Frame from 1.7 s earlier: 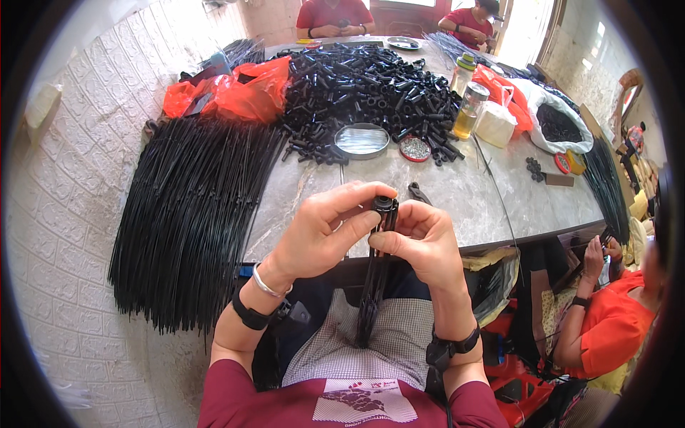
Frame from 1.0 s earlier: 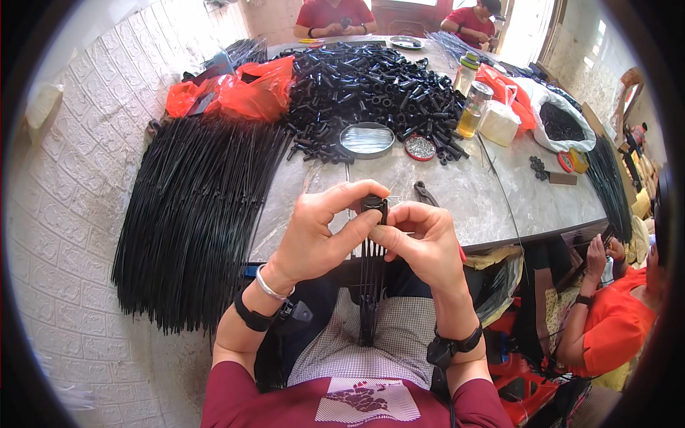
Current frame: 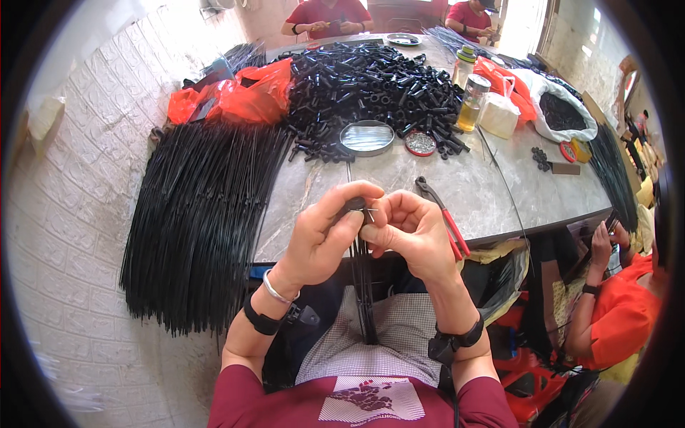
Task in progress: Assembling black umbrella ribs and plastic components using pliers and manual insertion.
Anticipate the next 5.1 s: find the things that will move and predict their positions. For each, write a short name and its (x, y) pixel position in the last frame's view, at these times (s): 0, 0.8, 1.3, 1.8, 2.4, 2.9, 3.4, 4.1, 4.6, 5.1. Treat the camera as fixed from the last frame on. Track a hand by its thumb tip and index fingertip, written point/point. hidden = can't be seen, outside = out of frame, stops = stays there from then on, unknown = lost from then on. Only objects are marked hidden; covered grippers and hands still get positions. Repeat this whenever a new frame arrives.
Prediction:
black umbrella rib bundle with plastic hub: (362, 270) (376, 283) (377, 285) (339, 273) (358, 283) (358, 270) (328, 263) (328, 246) (335, 251) (351, 253)
red-handled pliers: (443, 215) (443, 215) (443, 215) (443, 215) (443, 215) (443, 215) (438, 207) (366, 290) (380, 294) (399, 284)
left hand: (352, 213)/(374, 190) (368, 223)/(396, 197) (375, 216)/(410, 199) (320, 305)/(336, 189) (359, 294)/(362, 244) (353, 286)/(369, 240) (305, 233)/(340, 234) (302, 219)/(354, 222) (313, 225)/(361, 232) (336, 225)/(375, 243)
right hand: (367, 227)/(374, 216) (379, 242)/(397, 198) (389, 229)/(390, 216) (408, 316)/(379, 252) (373, 295)/(374, 284) (375, 285)/(380, 282) (439, 222)/(454, 204) (404, 312)/(378, 303) (416, 310)/(399, 316) (420, 306)/(430, 294)

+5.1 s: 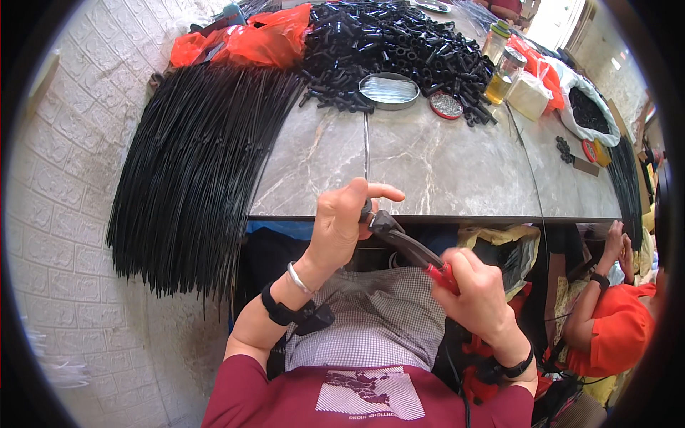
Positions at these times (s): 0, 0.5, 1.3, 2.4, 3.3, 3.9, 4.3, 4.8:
red-handled pliers: (417, 255) (412, 273) (406, 257) (408, 247) (402, 258) stops
left hand: (354, 176)/(393, 204) (352, 180)/(393, 205) (340, 174)/(382, 200) (343, 172)/(381, 205) (341, 173)/(379, 213) (347, 182)/(380, 216) (350, 184)/(382, 215) (352, 189)/(386, 214)
right hand: (434, 283)/(448, 270) (434, 308)/(428, 310) (430, 306)/(431, 294) (428, 278)/(432, 247) (411, 302)/(414, 273) (411, 299)/(407, 260) (422, 289)/(417, 254) (431, 280)/(423, 249)

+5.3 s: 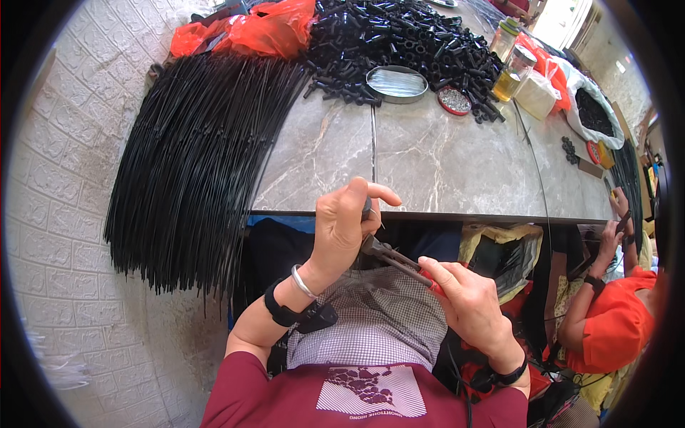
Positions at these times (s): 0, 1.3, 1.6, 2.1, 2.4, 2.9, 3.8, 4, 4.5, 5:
black umbrella rib bundle with plastic hub: (366, 209) (375, 214) (375, 214) (376, 214) (378, 215) (364, 205) (348, 217) (349, 212) (334, 213) (271, 255)
red-handled pliers: (407, 266) (422, 254) (422, 254) (422, 254) (424, 256) (428, 243) (473, 181) stops
left hand: (351, 178)/(391, 208) (366, 185)/(402, 180) (364, 185)/(400, 180) (366, 187)/(402, 185) (365, 184)/(401, 189) (355, 177)/(390, 168) (351, 218)/(367, 215) (346, 215)/(365, 215) (328, 219)/(351, 217) (257, 270)/(293, 241)
right hand: (433, 287)/(426, 257) (438, 285)/(435, 250) (438, 284)/(435, 252) (437, 284)/(435, 253) (436, 284)/(437, 260) (441, 277)/(438, 255) (452, 107)/(449, 104) (453, 108)/(450, 107) (459, 99)/(456, 97) (437, 155)/(436, 157)

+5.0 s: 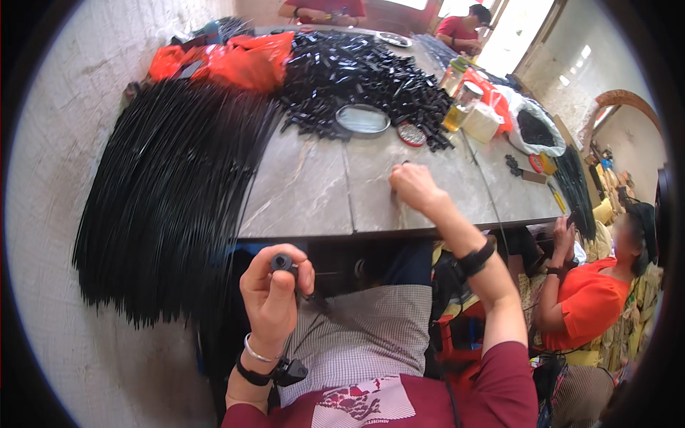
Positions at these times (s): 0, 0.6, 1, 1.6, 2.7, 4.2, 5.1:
black umbrella rib bundle with plastic hub: (287, 270) (286, 260) (306, 256) (300, 260) (304, 266) (310, 246) (332, 234)
left hand: (280, 281)/(302, 257) (281, 276)/(299, 257) (307, 268)/(318, 256) (303, 274)/(314, 256) (307, 278)/(317, 264) (314, 251)/(321, 240) (340, 240)/(345, 220)
right hand: (399, 184)/(398, 186) (402, 175)/(400, 173) (389, 181)/(388, 178) (394, 175)/(390, 170) (383, 176)/(383, 174) (376, 169)/(379, 167) (361, 234)/(366, 223)

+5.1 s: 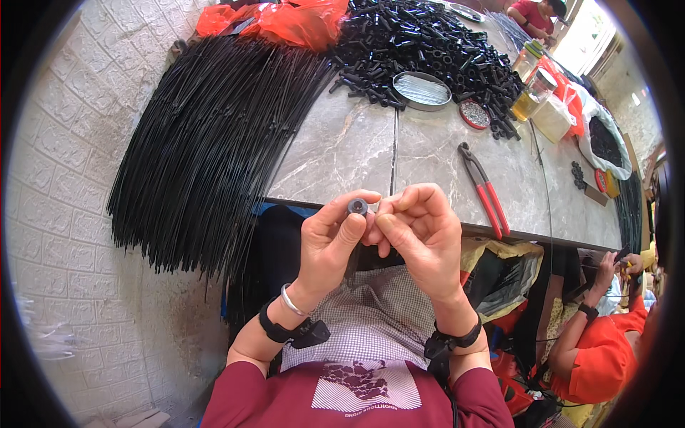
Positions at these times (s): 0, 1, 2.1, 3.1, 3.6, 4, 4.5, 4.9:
black umbrella rib bundle with plastic hub: (356, 211) (358, 223) (356, 228) (370, 231) (372, 231) (374, 231) stops
left hand: (362, 219)/(375, 197) (364, 234)/(377, 209) (361, 240)/(375, 212) (376, 241)/(386, 210) (378, 242)/(389, 211) unknown
right hand: (387, 217)/(395, 205) (381, 233)/(397, 214) (380, 237)/(396, 220) (395, 238)/(407, 229) (393, 240)/(414, 231) (397, 239)/(412, 230) (397, 242)/(417, 236) (402, 241)/(418, 235)

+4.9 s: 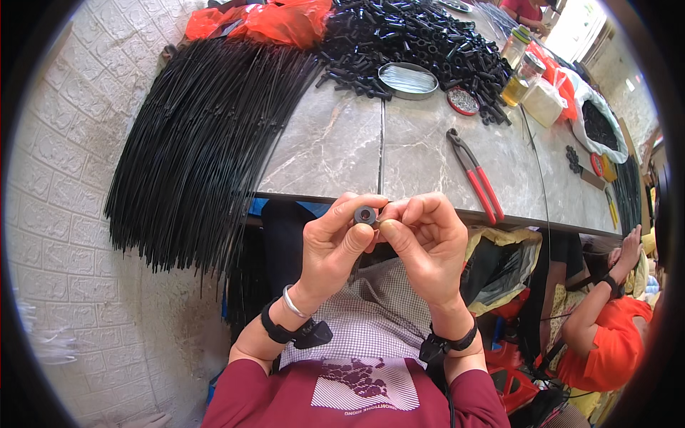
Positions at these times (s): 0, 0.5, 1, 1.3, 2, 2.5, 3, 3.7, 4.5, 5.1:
black umbrella rib bundle with plastic hub: (365, 218) (367, 221) (334, 212) (299, 211) (290, 187) (306, 196) (319, 216) (321, 208) (330, 210) (341, 255)
red-handled pliers: (476, 175) (476, 175) (476, 175) (476, 175) (438, 192) (352, 243) (377, 262) (388, 254) (385, 251) (458, 166)
left hand: (371, 229)/(383, 201) (370, 229)/(385, 207) (322, 185)/(351, 176) (273, 174)/(303, 168) (267, 159)/(303, 186) (281, 163)/(335, 192) (304, 184)/(347, 214) (301, 176)/(350, 186) (309, 179)/(356, 194) (389, 274)/(378, 225)
right hand: (389, 225)/(404, 219) (390, 215)/(411, 200) (343, 190)/(354, 188) (336, 193)/(347, 181) (445, 217)/(434, 206) (391, 266)/(363, 258) (412, 276)/(390, 282) (421, 277)/(392, 268) (406, 284)/(398, 288) (454, 202)/(461, 168)

